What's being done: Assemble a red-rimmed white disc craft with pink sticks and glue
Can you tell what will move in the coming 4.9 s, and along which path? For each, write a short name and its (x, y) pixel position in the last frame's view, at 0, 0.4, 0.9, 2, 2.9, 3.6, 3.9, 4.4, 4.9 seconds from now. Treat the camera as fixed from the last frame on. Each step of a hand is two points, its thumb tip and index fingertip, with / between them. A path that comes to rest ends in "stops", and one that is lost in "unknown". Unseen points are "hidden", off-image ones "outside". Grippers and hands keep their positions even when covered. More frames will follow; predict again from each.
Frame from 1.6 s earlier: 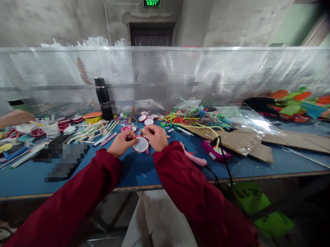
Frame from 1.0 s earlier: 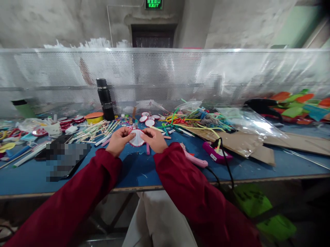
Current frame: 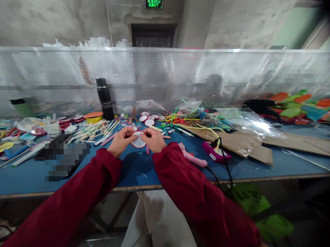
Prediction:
red-rimmed white disc: (138, 139) (139, 139) (132, 131) (133, 131) (132, 130) (138, 137) stops
left hand: (139, 136)/(136, 133) (140, 140)/(137, 135) (133, 133)/(130, 127) (133, 132)/(126, 129) (132, 131)/(125, 129) (138, 139)/(133, 132) (139, 141)/(133, 133) (140, 140)/(136, 136) (140, 141)/(136, 134)

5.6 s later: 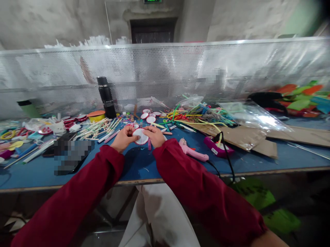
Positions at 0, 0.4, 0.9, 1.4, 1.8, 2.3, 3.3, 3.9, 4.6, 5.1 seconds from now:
left hand: (141, 137)/(134, 132) (141, 137)/(134, 132) (140, 137)/(134, 131) (140, 136)/(133, 131) (140, 136)/(132, 131) (141, 136)/(134, 132) (141, 139)/(138, 132) (142, 137)/(141, 135) stops

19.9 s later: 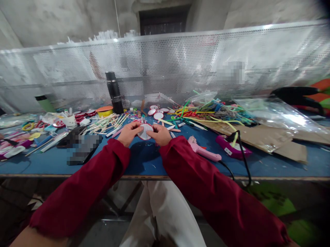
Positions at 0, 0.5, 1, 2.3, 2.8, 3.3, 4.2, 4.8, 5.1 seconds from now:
red-rimmed white disc: (145, 132) (146, 134) (147, 133) (145, 129) (145, 129) (145, 130) (142, 127) (135, 129) (135, 128)
left hand: (145, 128)/(144, 127) (147, 130)/(143, 131) (147, 130)/(144, 129) (145, 130)/(143, 125) (145, 132)/(144, 124) (145, 132)/(144, 126) (141, 125)/(140, 124) (136, 124)/(135, 125) (134, 125)/(135, 124)
right hand: (147, 131)/(150, 133) (148, 131)/(151, 133) (148, 130)/(151, 132) (147, 132)/(147, 132) (147, 132)/(147, 131) (147, 133)/(147, 133) (153, 123)/(152, 124) (166, 116)/(164, 115) (164, 119)/(163, 119)

